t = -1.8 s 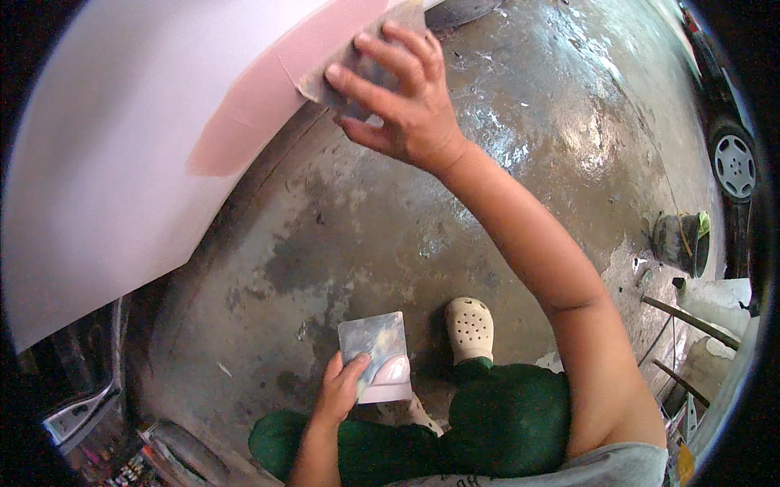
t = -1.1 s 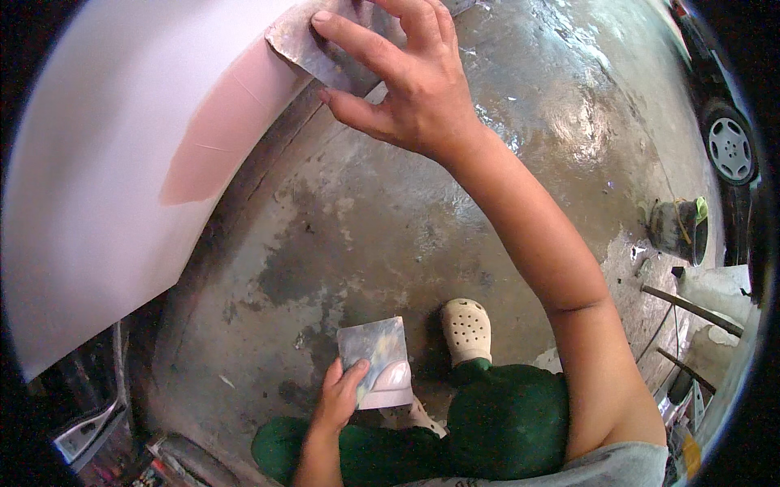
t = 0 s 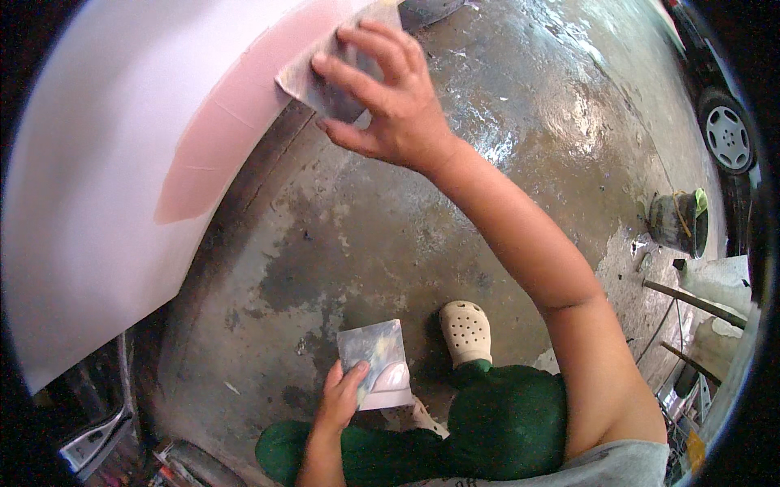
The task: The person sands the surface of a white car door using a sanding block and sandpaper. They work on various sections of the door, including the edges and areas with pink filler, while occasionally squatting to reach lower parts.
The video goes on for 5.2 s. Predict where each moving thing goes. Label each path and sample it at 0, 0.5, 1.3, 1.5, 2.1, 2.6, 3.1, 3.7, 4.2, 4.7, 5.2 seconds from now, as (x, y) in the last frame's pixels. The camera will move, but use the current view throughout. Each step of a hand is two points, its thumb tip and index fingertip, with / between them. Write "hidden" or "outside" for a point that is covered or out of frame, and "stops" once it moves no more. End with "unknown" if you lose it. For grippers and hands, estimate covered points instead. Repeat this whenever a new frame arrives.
metal filler spreader: (344, 63) (308, 73) (329, 112) (280, 108) (294, 118) (253, 138) (252, 154) (293, 122) (265, 107) (354, 160) outside
stained metal plate with pink filler: (375, 364) (376, 362) (374, 367) (374, 368) (372, 372) (376, 371) (373, 372) (388, 368) (381, 369) (374, 357) (387, 319)
left hand: (362, 364)/(365, 353) (364, 362)/(368, 351) (362, 369)/(365, 356) (362, 368)/(367, 359) (361, 372)/(365, 361) (363, 372)/(369, 364) (360, 372)/(366, 366) (373, 367)/(381, 359) (368, 367)/(374, 360) (351, 359)/(356, 345) (362, 352)/(371, 285)
right hand: (332, 124)/(315, 68) (309, 153)/(267, 96) (324, 176)/(293, 131) (294, 192)/(242, 148) (293, 183)/(258, 151) (264, 222)/(210, 195) (260, 220)/(221, 208) (302, 200)/(258, 154) (274, 181)/(221, 142) (356, 213)/(335, 163) outside

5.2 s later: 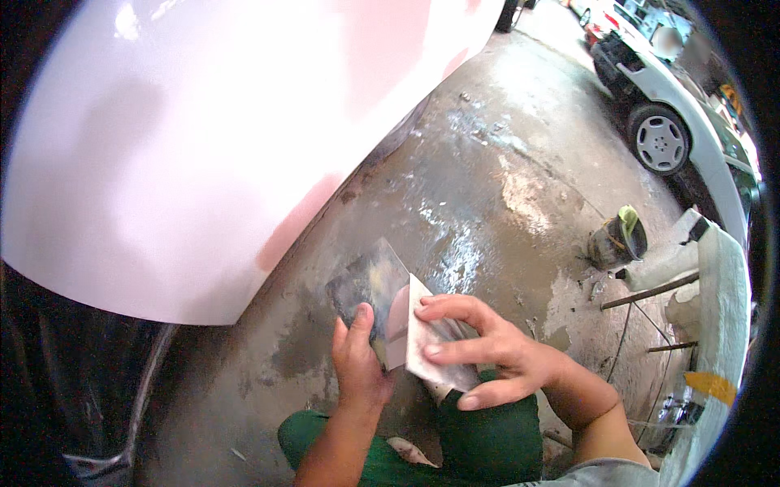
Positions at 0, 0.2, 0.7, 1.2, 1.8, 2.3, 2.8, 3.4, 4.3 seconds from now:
metal filler spreader: (439, 337) (474, 317) (489, 310) (470, 248) (454, 45) outside (415, 66) (423, 3) (479, 148)
stained metal plate with pink filler: (372, 298) (400, 312) (310, 275) (275, 254) (434, 214) (455, 159) (400, 191) (388, 191) (411, 133)
left hand: (362, 306)/(364, 290) (373, 312)/(371, 293) (287, 311)/(278, 264) (266, 296)/(219, 273) (427, 220)/(365, 200) (450, 158)/(411, 151) (400, 205)/(370, 181) (374, 178)/(340, 182) (407, 125)/(393, 126)
right hand: (466, 401)/(427, 350) (480, 377)/(460, 331) (470, 392)/(454, 346) (496, 296)/(461, 250) (464, 68)/(449, 32) (431, 25)/outside (416, 93)/(403, 65) (424, 31)/(415, 2) (481, 169)/(465, 134)

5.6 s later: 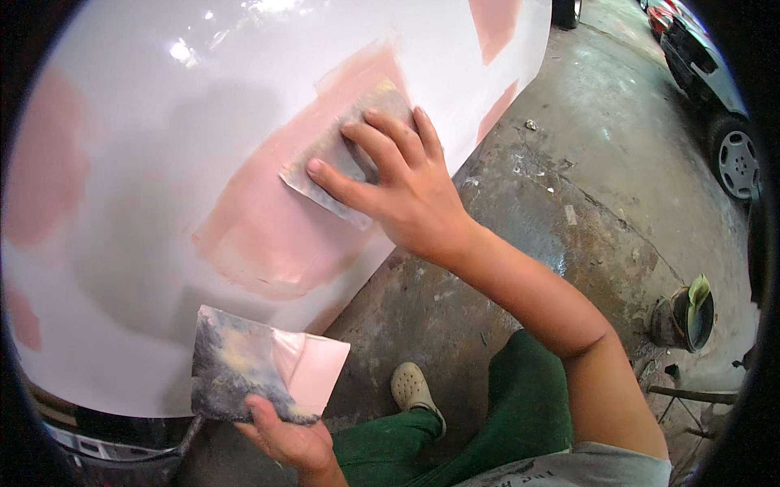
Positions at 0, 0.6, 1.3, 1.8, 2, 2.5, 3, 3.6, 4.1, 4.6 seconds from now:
metal filler spreader: (351, 152) (342, 184) (398, 266) (486, 290) (491, 292) (456, 263) (281, 180) (369, 254) (422, 352) (447, 308)
stained metal plate with pink filler: (264, 365) (272, 357) (313, 333) (387, 307) (399, 303) (247, 363) (219, 385) (244, 369) (347, 318) (383, 311)
left hand: (243, 396)/(227, 374) (249, 387)/(234, 359) (281, 347)/(282, 332) (358, 311)/(362, 283) (388, 327)/(385, 301) (222, 402)/(216, 376) (201, 425)/(192, 391) (215, 406)/(218, 376) (324, 318)/(331, 294) (378, 326)/(379, 301)
right hand: (370, 191)/(319, 174) (362, 227)/(309, 205) (409, 289)/(381, 270) (488, 312)/(466, 289) (502, 325)/(470, 305) (461, 286)/(441, 242) (306, 217)/(244, 202) (375, 277)/(343, 271) (424, 378)/(393, 367) (461, 338)/(426, 322)

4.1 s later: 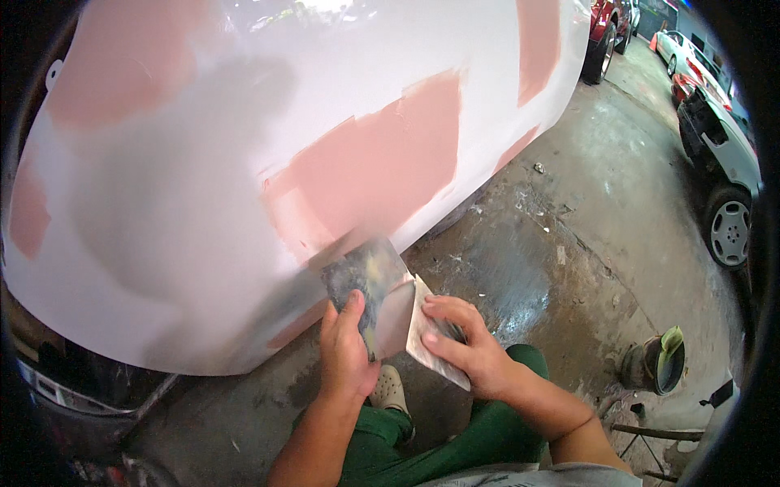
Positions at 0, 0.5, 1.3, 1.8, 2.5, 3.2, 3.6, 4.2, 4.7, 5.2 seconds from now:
metal filler spreader: (436, 332) (459, 300) (486, 294) (455, 325) (349, 220) (341, 218) (322, 184) (377, 276) (428, 320) (405, 335)
stained metal plate with pink filler: (369, 296) (407, 292) (406, 304) (326, 290) (210, 367) (223, 359) (215, 366) (242, 341) (364, 308) (317, 307)
left hand: (352, 291)/(357, 274) (402, 304)/(403, 284) (383, 296)/(387, 277) (312, 318)/(287, 296) (189, 398)/(172, 366) (200, 388)/(187, 356) (187, 392)/(175, 369) (213, 380)/(211, 346) (346, 304)/(347, 284) (306, 336)/(285, 315)
right hand: (431, 359)/(413, 340) (466, 329)/(441, 308) (488, 320)/(473, 289) (458, 362)/(449, 324) (348, 293)/(332, 229) (338, 292)/(306, 240) (318, 261)/(285, 210) (370, 317)/(357, 284) (437, 378)/(414, 333) (414, 391)/(383, 355)

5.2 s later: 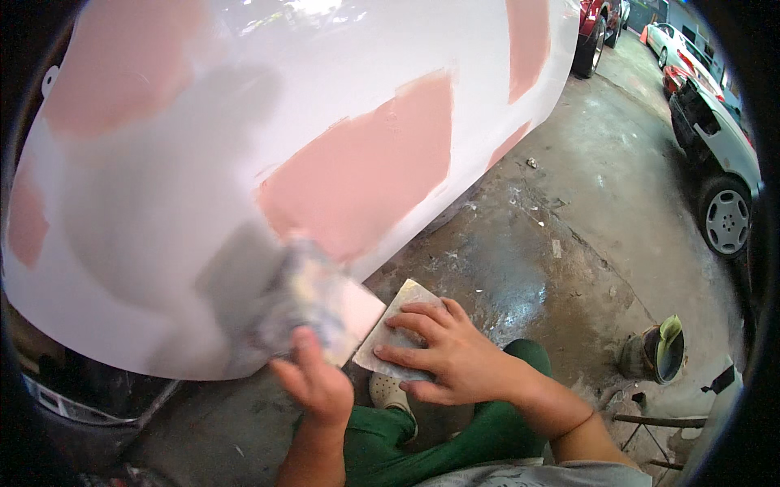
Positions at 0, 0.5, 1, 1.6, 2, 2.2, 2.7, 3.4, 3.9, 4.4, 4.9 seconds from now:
metal filler spreader: (402, 331) (315, 191) (310, 196) (387, 257) (365, 158) (361, 145) (383, 213) (430, 332) (439, 298) (419, 138) (405, 111)
stained metal plate with pink filler: (314, 307) (225, 342) (215, 355) (221, 362) (246, 345) (254, 341) (246, 356) (366, 298) (384, 289) (310, 299) (311, 305)
left hand: (305, 336)/(283, 316) (205, 375)/(185, 355) (189, 379)/(174, 362) (226, 390)/(180, 371) (223, 379)/(202, 349) (225, 373)/(206, 342) (218, 380)/(202, 358) (355, 292)/(358, 280) (381, 313)/(373, 289) (294, 324)/(267, 300) (294, 330)/(272, 305)
right hand: (413, 386)/(381, 352) (319, 268)/(281, 218) (320, 266)/(275, 226) (382, 305)/(363, 271) (360, 223)/(340, 164) (353, 210)/(334, 154) (378, 261)/(361, 223) (443, 395)/(413, 344) (443, 356)/(424, 310) (412, 199)/(401, 144) (390, 165)/(379, 115)

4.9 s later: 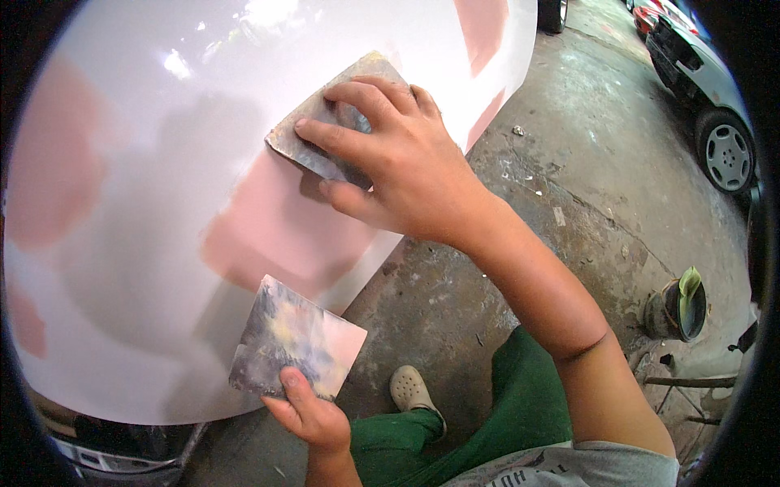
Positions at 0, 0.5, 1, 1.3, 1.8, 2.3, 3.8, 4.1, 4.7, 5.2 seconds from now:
metal filler spreader: (339, 119) (395, 218) (420, 341) (465, 285) (432, 222) (373, 91) (404, 95) (432, 181) (506, 266) (441, 237)
stained metal plate with pink filler: (296, 341) (279, 360) (347, 314) (363, 311) (313, 328) (311, 331) (302, 352) (299, 352) (388, 309) (325, 332)
left hand: (281, 371)/(259, 346) (259, 389)/(242, 372) (333, 317)/(336, 301) (340, 314)/(338, 293) (301, 356)/(280, 330) (300, 356)/(280, 332) (285, 374)/(266, 353) (280, 373)/(262, 355) (362, 310)/(365, 295) (287, 339)/(286, 310)
right hand: (338, 184)/(309, 133) (395, 262)/(375, 233) (455, 404)/(410, 358) (475, 327)/(450, 290) (440, 278)/(411, 231) (364, 152)/(350, 96) (406, 140)/(387, 91) (436, 222)/(419, 187) (514, 301)/(503, 256) (457, 276)/(447, 242)

